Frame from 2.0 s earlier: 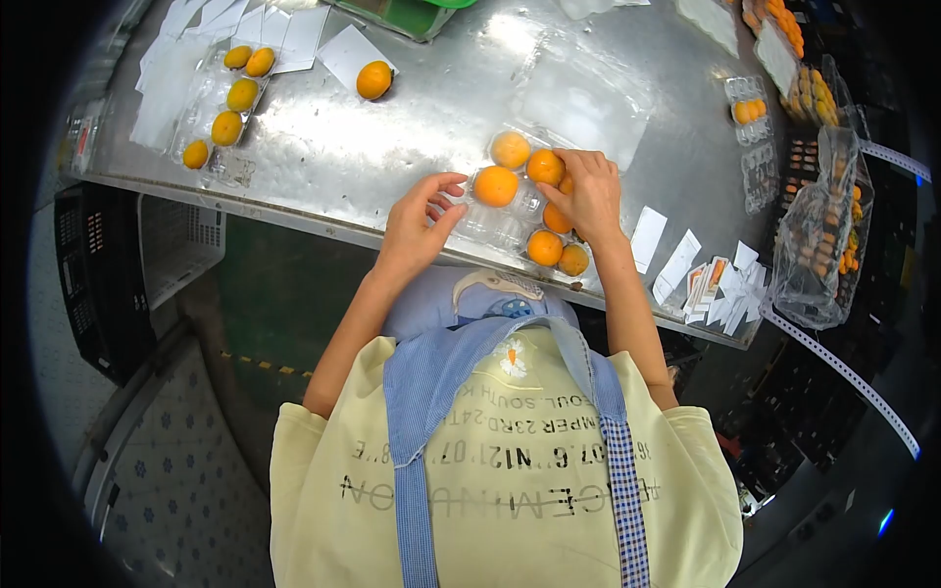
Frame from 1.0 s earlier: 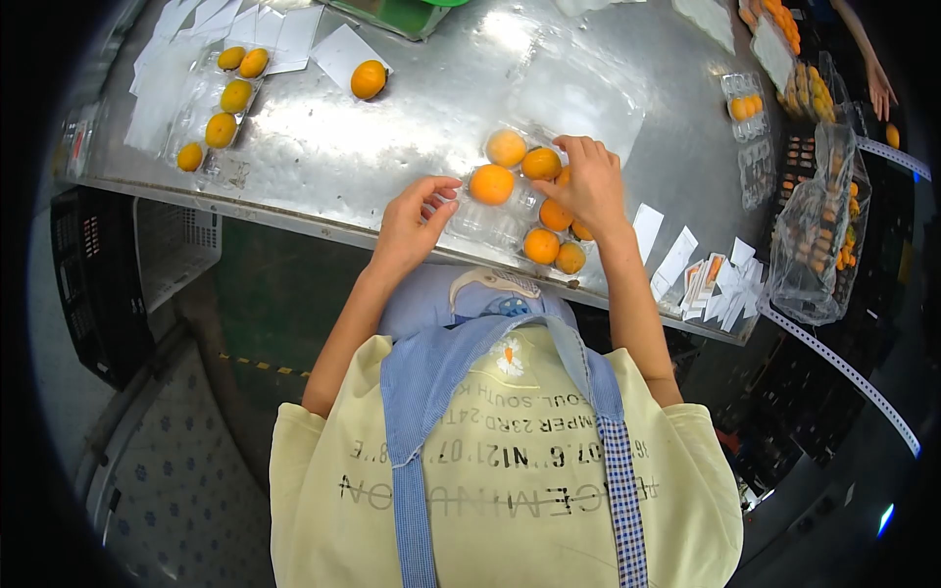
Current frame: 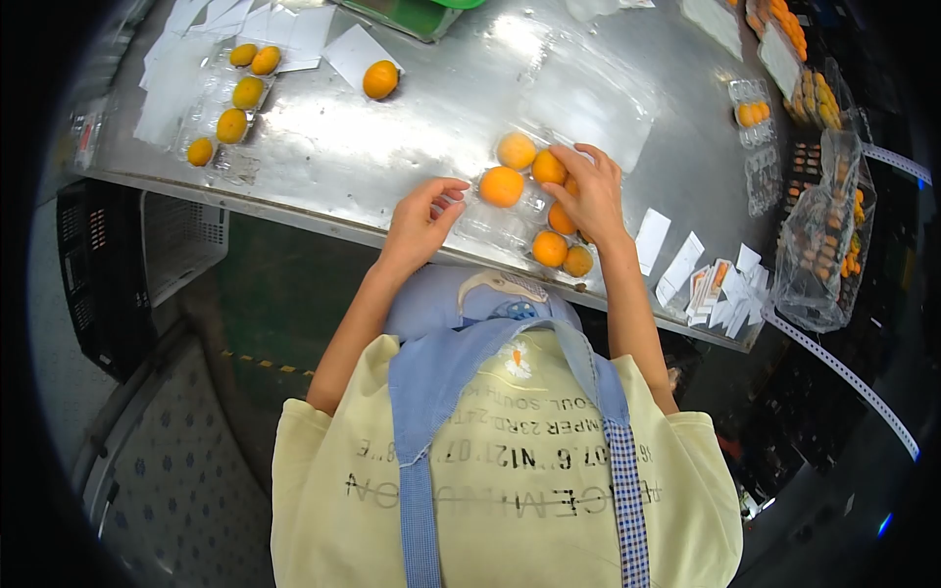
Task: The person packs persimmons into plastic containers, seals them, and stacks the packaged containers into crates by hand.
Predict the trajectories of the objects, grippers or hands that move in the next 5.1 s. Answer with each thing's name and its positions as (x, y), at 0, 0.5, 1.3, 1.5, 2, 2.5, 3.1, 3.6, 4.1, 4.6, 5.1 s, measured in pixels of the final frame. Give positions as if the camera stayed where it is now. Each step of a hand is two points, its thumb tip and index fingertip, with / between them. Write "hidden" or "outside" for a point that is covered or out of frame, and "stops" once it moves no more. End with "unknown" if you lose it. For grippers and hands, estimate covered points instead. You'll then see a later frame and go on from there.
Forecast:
clear plastic clamshell of orange fruit: (535, 207) (535, 207) (535, 207) (535, 207) (535, 207) (535, 207) (535, 207) (535, 207) (535, 207) (609, 215) (664, 230)
orange persimmon: (381, 79) (388, 80) (489, 187) (499, 198) (556, 201) (540, 204) (540, 204) (537, 203) (661, 227) stops
left hand: (460, 204)/(463, 185) (406, 86)/(380, 61) (499, 215)/(480, 139) (495, 225)/(495, 155) (478, 213)/(472, 170) (464, 212)/(466, 184) (468, 215)/(472, 192) (470, 217)/(472, 196) (466, 219)/(467, 200) (556, 225)/(557, 211) (620, 241)/(608, 227)
right hand: (550, 185)/(557, 149) (576, 184)/(578, 171) (528, 212)/(538, 179) (504, 232)/(526, 178) (552, 219)/(578, 186) (542, 222)/(552, 192) (539, 225)/(554, 189) (538, 226)/(554, 191) (625, 234)/(630, 222) (663, 250)/(659, 243) (706, 329)/(716, 325)

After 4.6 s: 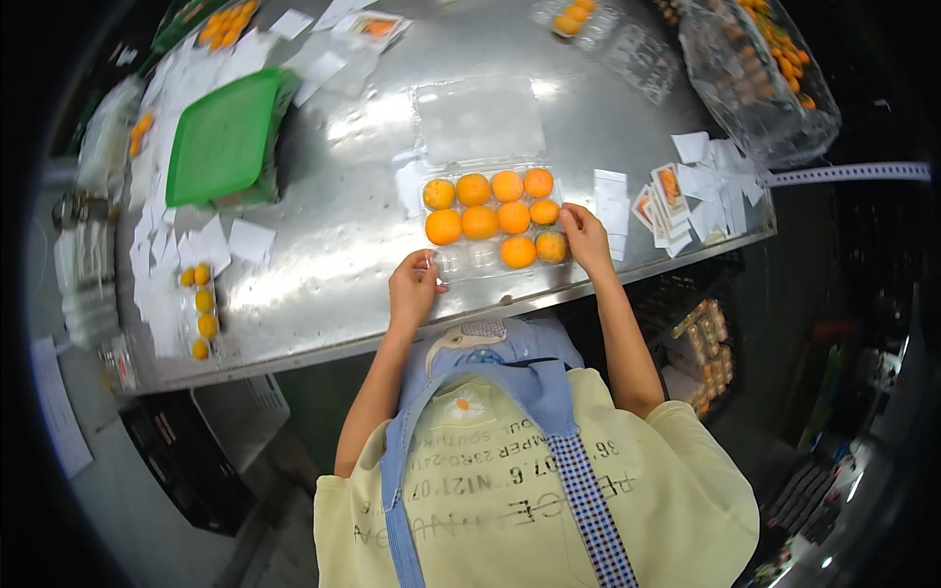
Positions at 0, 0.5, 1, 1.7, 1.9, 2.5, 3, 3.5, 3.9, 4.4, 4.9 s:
clear plastic clamshell of orange fruit: (494, 220) (552, 193) stops
clear plastic clamshell of yellow-orange fruit: hidden (730, 316) (702, 318) (741, 352) (748, 349) (436, 340) (378, 288) (363, 278) (353, 274) stops
left hand: (434, 268)/(431, 255) (502, 240)/(493, 234) (497, 271)/(496, 270) (496, 273)/(493, 273) (508, 279)/(505, 275) (313, 264)/(361, 258) (322, 320)/(307, 278) (308, 263)/(308, 248) (318, 298)/(329, 296) (312, 311)/(312, 289) (322, 309)/(316, 298)
right hand: (563, 212)/(564, 208) (674, 253)/(683, 241) (678, 323)/(682, 331) (738, 378)/(741, 377) (745, 392)/(749, 384) (505, 363)/(495, 333) (422, 254)/(406, 238) (387, 230)/(394, 206) (334, 335)/(308, 306) (319, 314)/(305, 282) (314, 306)/(308, 279)

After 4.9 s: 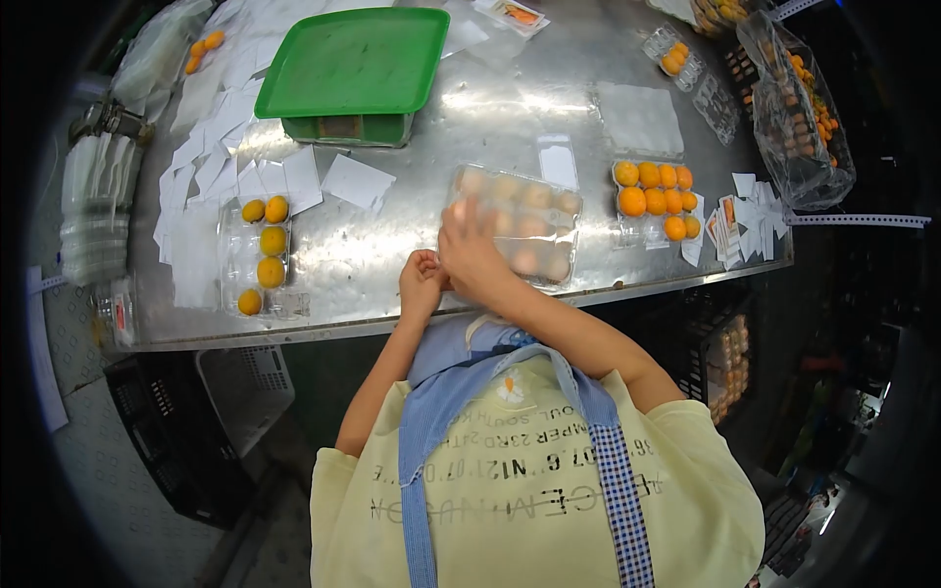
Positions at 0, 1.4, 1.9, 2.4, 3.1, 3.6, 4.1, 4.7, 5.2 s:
bright orange persimmon: hidden (464, 229) (464, 229) (464, 229) (464, 229) (460, 236) (465, 236) (500, 201) (472, 202)
persimmon with green top: hidden (459, 265) (459, 265) (459, 265) (459, 265) (461, 272) (465, 270) (463, 273) (428, 255)
left hand: (443, 269)/(439, 256) (446, 266)/(436, 256) (456, 287)/(444, 280) (459, 288)/(441, 276) (457, 290)/(446, 276) (461, 285)/(451, 255) (467, 285)/(453, 257) (470, 283)/(461, 255) (406, 244)/(432, 244)
right hand: (452, 260)/(455, 230) (564, 129)/(567, 107) (579, 209)/(578, 195) (571, 279)/(577, 256) (574, 268)/(575, 247) (467, 251)/(462, 222) (465, 246)/(463, 215) (481, 205)/(480, 186) (463, 210)/(466, 186)

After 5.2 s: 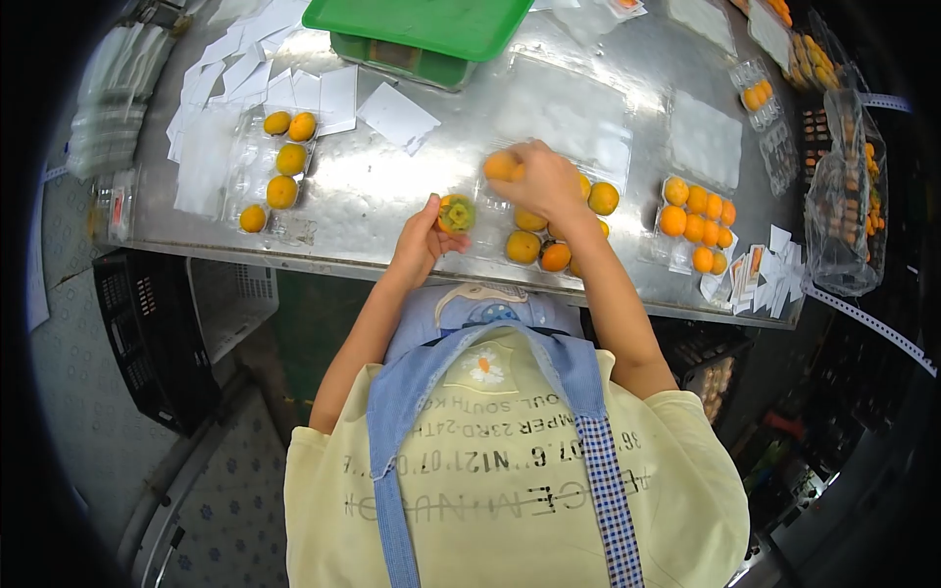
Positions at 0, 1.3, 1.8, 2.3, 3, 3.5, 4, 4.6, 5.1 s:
bright orange persimmon: (516, 172) (658, 162) (632, 206) stops
persimmon with green top: (454, 215) (649, 189) (634, 161) stops
small orange persimmon: (554, 257) (554, 257) (554, 257) (568, 254) (618, 209) (649, 181) stops
yellow persimmon: (281, 193) (281, 193) (281, 193) (281, 193) (281, 193) (281, 193) (281, 193) (283, 193) (460, 227)
left hand: (437, 200)/(462, 206) (468, 225)/(470, 208) (468, 231)/(471, 215) (470, 236)/(471, 213) (471, 242)/(465, 234) (455, 250)/(447, 244) (391, 203)/(376, 188) (290, 197)/(264, 186) (451, 234)/(437, 201)
right hand: (506, 180)/(515, 155) (655, 162)/(648, 163) (619, 199)/(636, 181) (571, 263)/(584, 233) (608, 186)/(624, 170) (485, 193)/(492, 159) (484, 190)/(485, 157) (517, 193)/(514, 181) (450, 247)/(456, 198)

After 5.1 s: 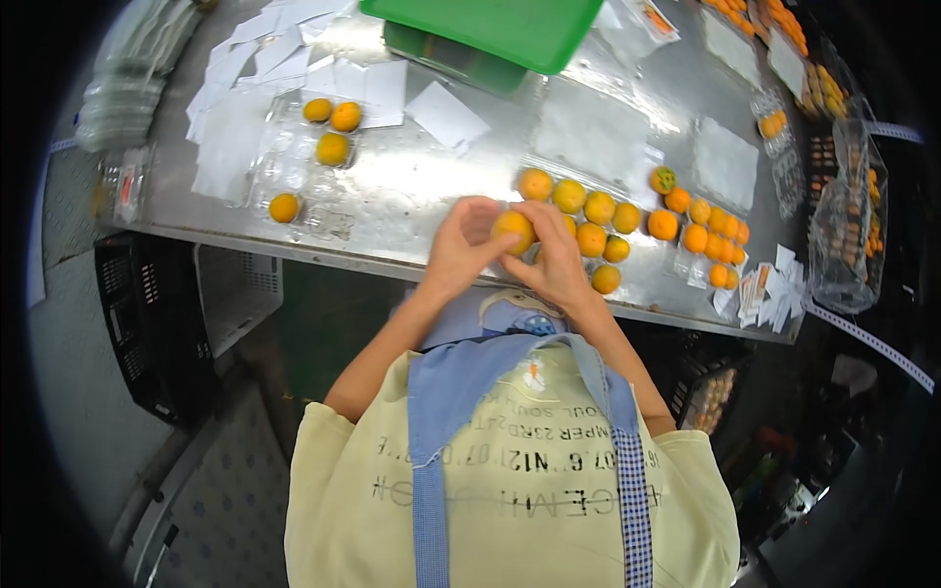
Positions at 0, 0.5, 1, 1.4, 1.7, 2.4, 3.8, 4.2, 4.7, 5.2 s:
yellow persimmon: (512, 232) (526, 223) stops
yellow-green persimmon: (332, 148) (334, 149) (403, 165) (507, 241) (522, 259) (517, 255) hidden (523, 256) stops
small yellow persimmon: (284, 207) (284, 207) (284, 207) (284, 207) (284, 207) (283, 207) (545, 277) (587, 275) stops
left hand: (512, 239)/(498, 206) (347, 151)/(318, 140) (402, 182)/(390, 145) (504, 263)/(502, 214) (503, 264)/(499, 215) (323, 214)/(315, 200) (542, 292)/(547, 234) (500, 238)/(499, 219) stops
right hand: (510, 252)/(522, 205) (527, 244)/(538, 207) (526, 240)/(542, 198) (516, 267)/(515, 221) (525, 282)/(523, 244) (519, 276)/(519, 239) (552, 304)/(557, 257) (588, 293)/(604, 264) (591, 280)/(612, 255) (647, 178)/(654, 180)

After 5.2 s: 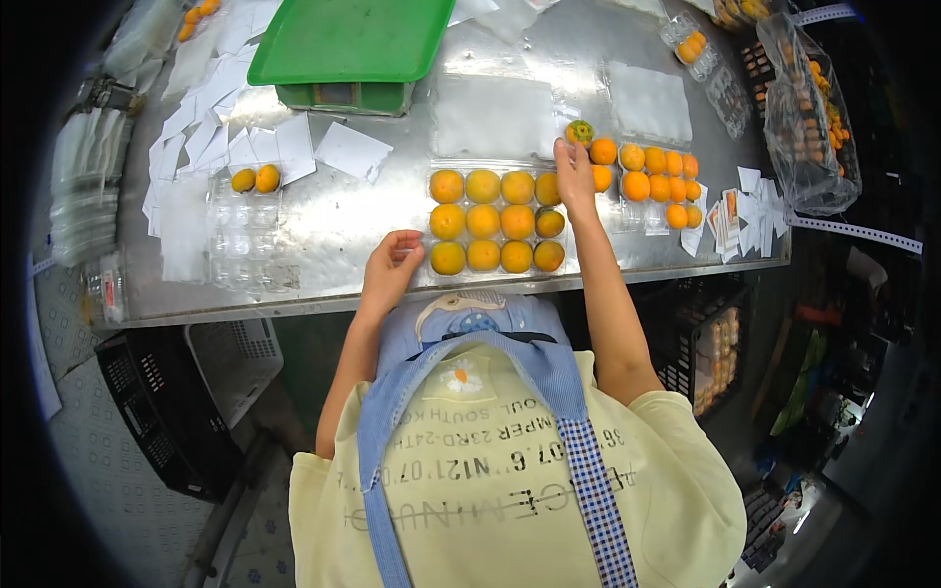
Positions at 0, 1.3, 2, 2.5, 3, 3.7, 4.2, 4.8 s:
clear plastic clamshell of yellow-orange fruit: (498, 220) (510, 211) (502, 204) (497, 185) stops
left hand: (422, 250)/(420, 235) (427, 226)/(424, 209) (423, 225)/(425, 221) (452, 221)/(456, 229) (451, 221)/(453, 227) (456, 226)/(460, 231) (456, 227)/(458, 235) (426, 185)/(422, 199)
right hand: (556, 141)/(571, 141) (599, 218)/(582, 197) (556, 238)/(566, 228) (546, 221)/(556, 212) (550, 227)/(564, 217) (524, 240)/(520, 242) (524, 241)/(514, 245) (554, 219)/(552, 225)

